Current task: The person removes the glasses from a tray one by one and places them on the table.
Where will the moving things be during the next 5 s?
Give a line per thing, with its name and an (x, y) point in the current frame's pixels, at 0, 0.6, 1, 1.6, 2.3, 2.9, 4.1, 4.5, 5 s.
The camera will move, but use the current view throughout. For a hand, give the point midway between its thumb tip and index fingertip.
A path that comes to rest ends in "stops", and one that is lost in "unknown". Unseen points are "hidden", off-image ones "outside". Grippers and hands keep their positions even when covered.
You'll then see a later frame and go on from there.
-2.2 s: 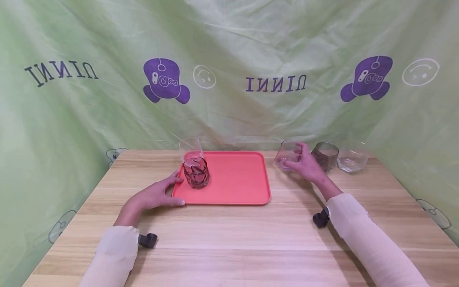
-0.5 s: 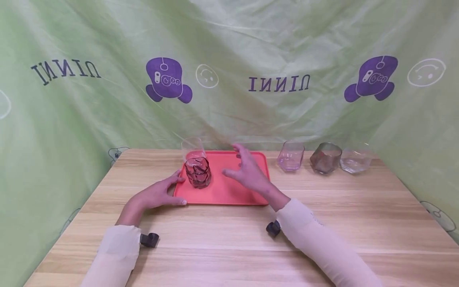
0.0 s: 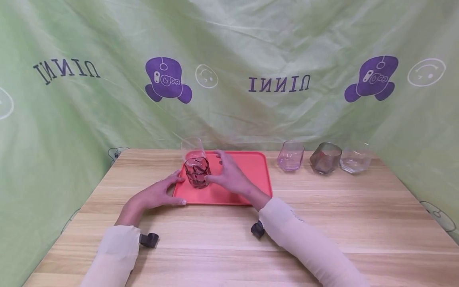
dark textured glass: (198, 172) (198, 172) (198, 171) (197, 171) (197, 172) (198, 172) (213, 167) (229, 165) (251, 168)
right hand: (208, 164) (198, 165) (195, 166) (195, 167) (195, 169) (195, 170) (211, 165) (227, 162) (250, 165)

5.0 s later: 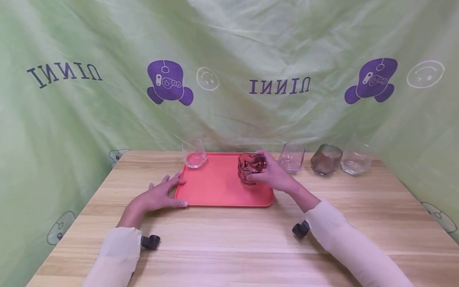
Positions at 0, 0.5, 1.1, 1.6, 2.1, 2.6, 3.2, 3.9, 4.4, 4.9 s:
dark textured glass: (252, 169) (278, 173) (305, 175) (324, 177) (343, 178) (353, 180) stops
right hand: (251, 166) (278, 171) (308, 174) (328, 175) (347, 176) (356, 177) (356, 180) (360, 178) (361, 176) (364, 166)

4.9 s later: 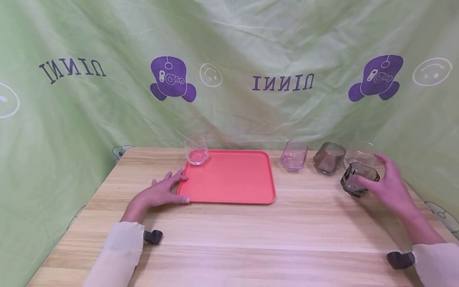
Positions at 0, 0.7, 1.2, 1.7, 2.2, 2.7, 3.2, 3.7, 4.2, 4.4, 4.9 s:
right hand: (368, 165) (336, 158) (303, 154) (275, 156) (247, 160) (230, 157) (216, 156) (207, 152) (200, 147) (198, 147) (197, 147)

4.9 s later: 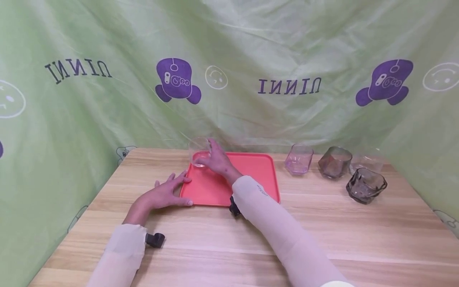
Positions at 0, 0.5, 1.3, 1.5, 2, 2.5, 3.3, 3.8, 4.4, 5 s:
clear round glass: (200, 153) (200, 153) (200, 153) (201, 154) (203, 154) (210, 156) (241, 165) (266, 172) (299, 180) (320, 179)
right hand: (201, 149) (199, 149) (198, 150) (199, 151) (202, 153) (211, 154) (242, 162) (268, 170) (303, 177) (322, 177)

